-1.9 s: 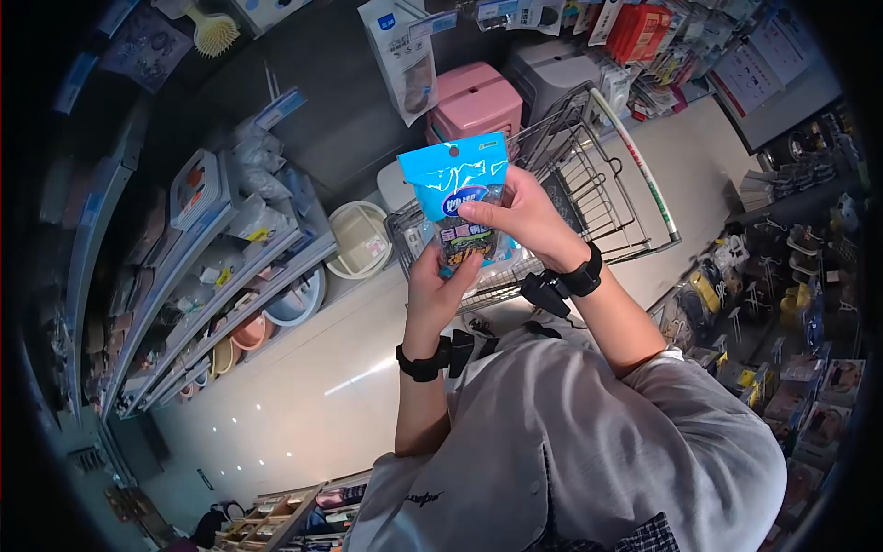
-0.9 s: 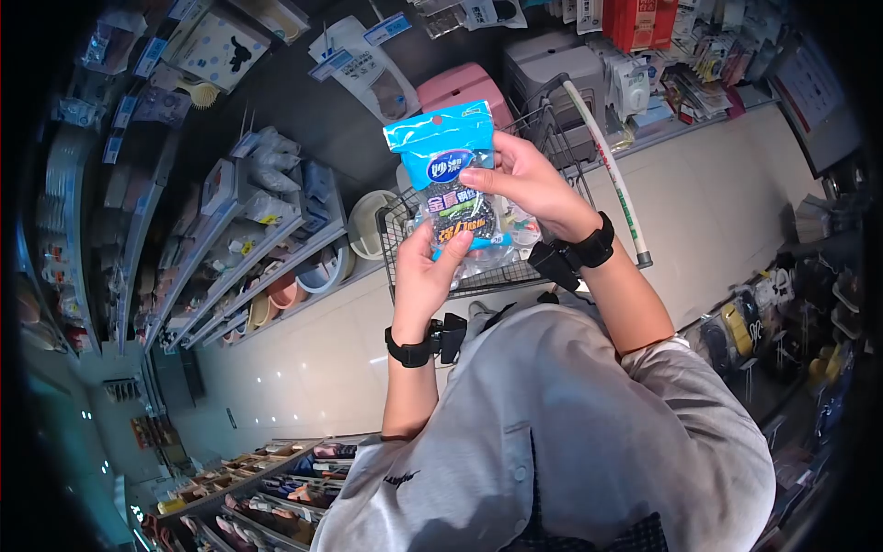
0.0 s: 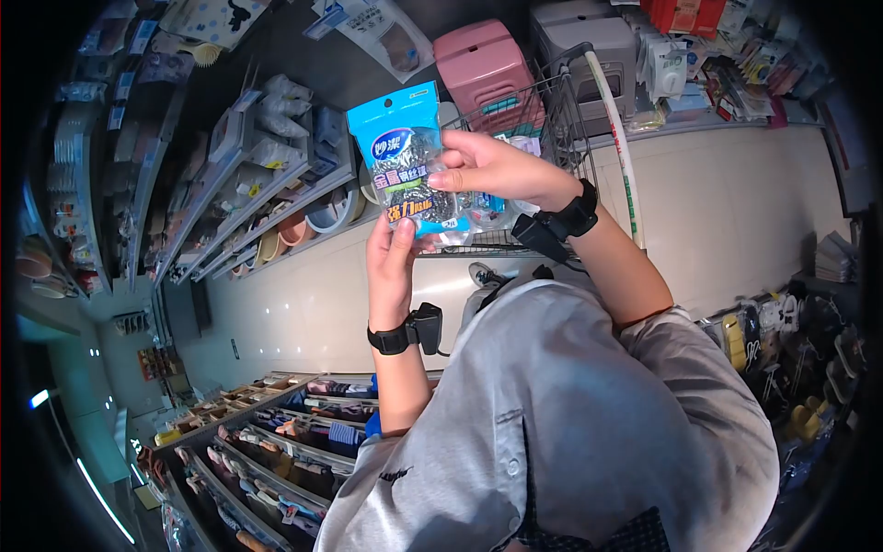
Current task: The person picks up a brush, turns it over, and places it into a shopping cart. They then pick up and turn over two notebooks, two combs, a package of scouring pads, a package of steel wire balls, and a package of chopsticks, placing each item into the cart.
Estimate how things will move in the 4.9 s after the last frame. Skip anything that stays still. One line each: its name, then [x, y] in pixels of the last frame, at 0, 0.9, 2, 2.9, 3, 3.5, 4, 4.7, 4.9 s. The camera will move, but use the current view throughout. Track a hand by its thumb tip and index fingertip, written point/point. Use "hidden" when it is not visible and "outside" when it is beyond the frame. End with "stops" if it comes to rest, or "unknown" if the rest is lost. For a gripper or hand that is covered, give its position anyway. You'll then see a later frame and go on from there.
blue scouring pad package: [404, 163] [447, 153] [463, 191] [480, 193] stops
left hand: [405, 219]/[415, 203] [447, 199]/[426, 166] [428, 187]/[436, 196] [445, 195]/[447, 198] [433, 185]/[438, 187] [327, 19]/[343, 15] outside outside outside
right hand: [432, 176]/[413, 157] [447, 189]/[441, 154] [472, 184]/[476, 191] [485, 211]/[492, 211] [503, 212]/[505, 216] outside outside outside outside

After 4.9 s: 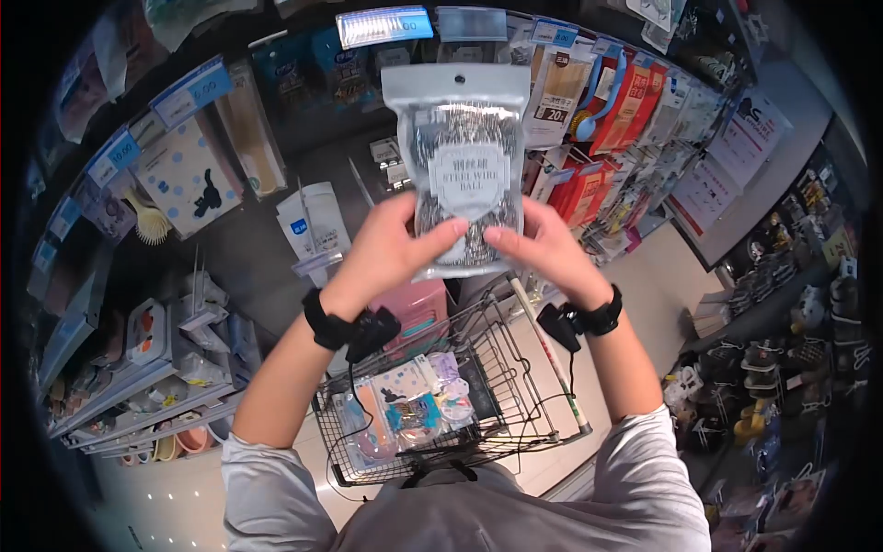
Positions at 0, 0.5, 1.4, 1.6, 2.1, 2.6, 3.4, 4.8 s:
silver steel wire ball package: [462, 168] [392, 445] [389, 472] [407, 478] [404, 487] [410, 472] [415, 457] [456, 438]
left hand: [457, 228]/[451, 211] [404, 472]/[404, 448] [376, 490]/[383, 478] [390, 496]/[396, 478] [410, 493]/[411, 468] [400, 487]/[394, 462] [401, 478]/[388, 447] [432, 446]/[432, 450]
right hand: [488, 237]/[477, 214] [426, 444]/[420, 415] [405, 454]/[398, 430] [423, 463]/[416, 437] [419, 473]/[421, 448] [403, 474]/[399, 442] [427, 455]/[429, 424] [470, 447]/[466, 446]

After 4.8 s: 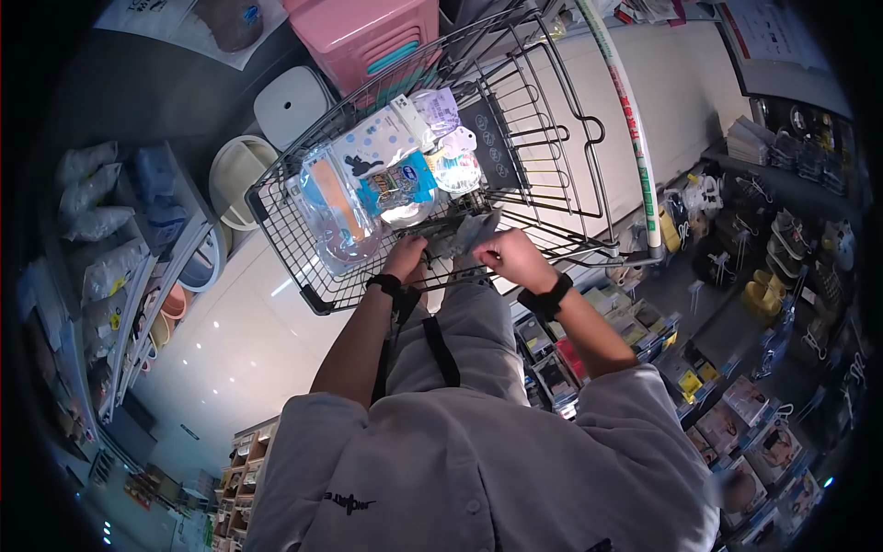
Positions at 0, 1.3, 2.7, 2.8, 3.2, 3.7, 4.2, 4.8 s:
silver steel wire ball package: [462, 237] [462, 209] hidden hidden hidden hidden hidden hidden
wire shopping cart: [441, 172] [441, 172] [441, 172] [467, 163] [492, 144] [511, 117] [544, 94] [544, 94]
left hand: [424, 240]/[425, 242] [416, 221]/[414, 226] [319, 259]/[322, 259] [326, 255]/[330, 256] [371, 254]/[367, 253] [338, 211]/[344, 202] unknown
right hand: [486, 257]/[480, 255] [502, 212]/[503, 209] [648, 241]/[652, 248] [659, 241]/[662, 249] [684, 231]/[689, 216] [704, 192]/[716, 170] unknown

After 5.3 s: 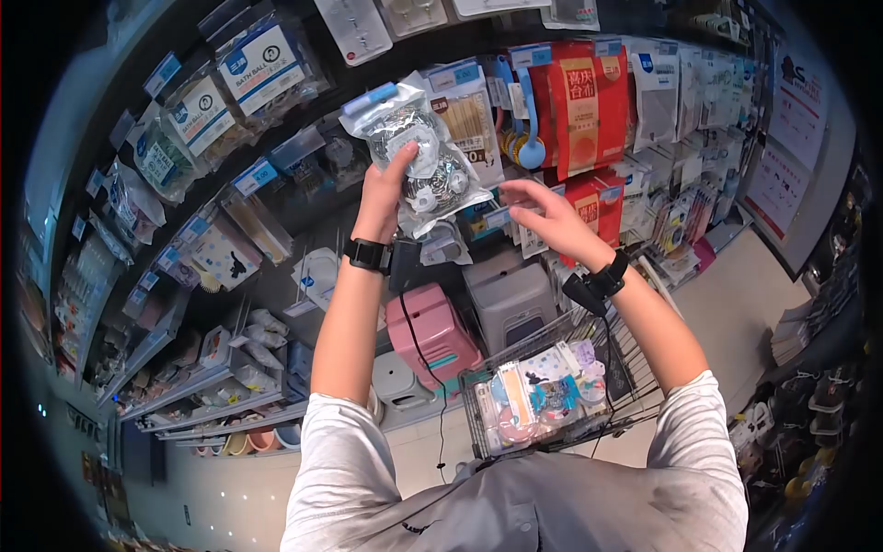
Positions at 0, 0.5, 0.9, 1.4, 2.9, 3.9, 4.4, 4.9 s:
silver steel wire ball package: [417, 155] [599, 282] [608, 323] [624, 350] [595, 367] [625, 364] [621, 363] [566, 376]
left hand: [416, 148]/[421, 143] [556, 323]/[546, 295] [566, 375]/[555, 348] [570, 393]/[557, 370] [539, 408]/[526, 384] [526, 401]/[527, 383] [536, 392]/[526, 366] [501, 402]/[507, 383]
right hand: [515, 213]/[505, 187] [581, 274]/[575, 248] [585, 326]/[578, 290] [600, 344]/[590, 314] [572, 355]/[541, 354] [614, 358]/[592, 343] [614, 346]/[586, 339] [571, 354]/[546, 330]

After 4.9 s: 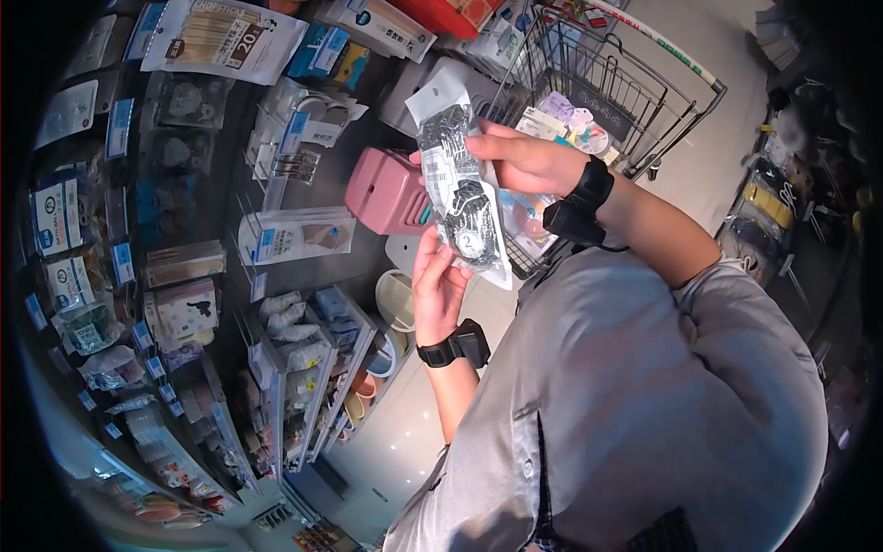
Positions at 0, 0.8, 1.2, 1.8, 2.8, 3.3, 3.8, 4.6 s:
silver steel wire ball package: [459, 179] [391, 233] [377, 256] [387, 267] [478, 166] [530, 141] [539, 157] [583, 168]
left hand: [444, 246]/[444, 217] [399, 271]/[395, 248] [371, 303]/[385, 268] [353, 304]/[393, 273] [432, 202]/[479, 184] [479, 191]/[520, 160] [506, 201]/[541, 182] [573, 195]/[565, 183]
right hand: [466, 141]/[429, 130] [371, 216]/[397, 185] [360, 220]/[375, 196] [380, 237]/[387, 213] [505, 110]/[493, 111] [543, 84]/[517, 88] [538, 108]/[532, 101] [596, 142]/[600, 137]

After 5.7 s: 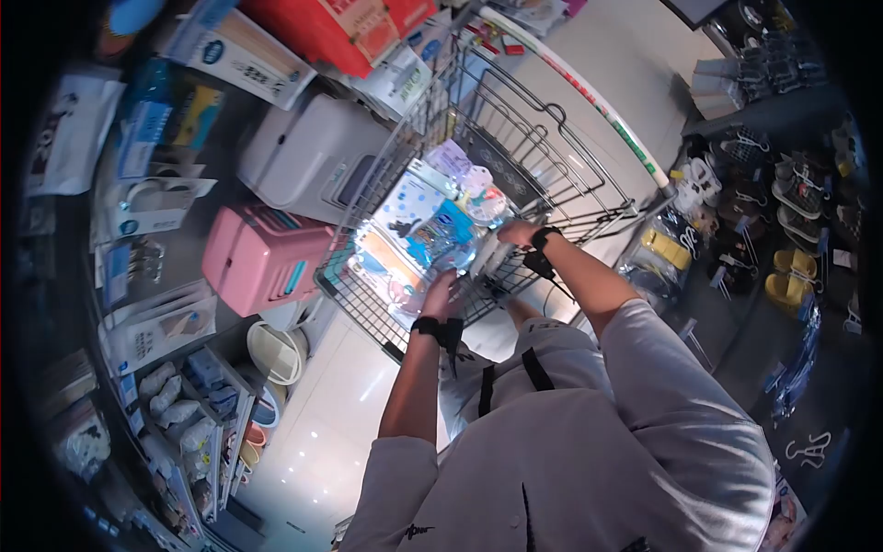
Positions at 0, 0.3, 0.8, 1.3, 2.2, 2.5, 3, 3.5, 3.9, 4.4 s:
silver steel wire ball package: hidden hidden hidden hidden hidden hidden [141, 410] [332, 367] [439, 381] [442, 404]
left hand: [451, 272]/[453, 270] [326, 324]/[337, 311] unknown
right hand: [498, 240]/[499, 239] [477, 190]/[472, 191] unknown

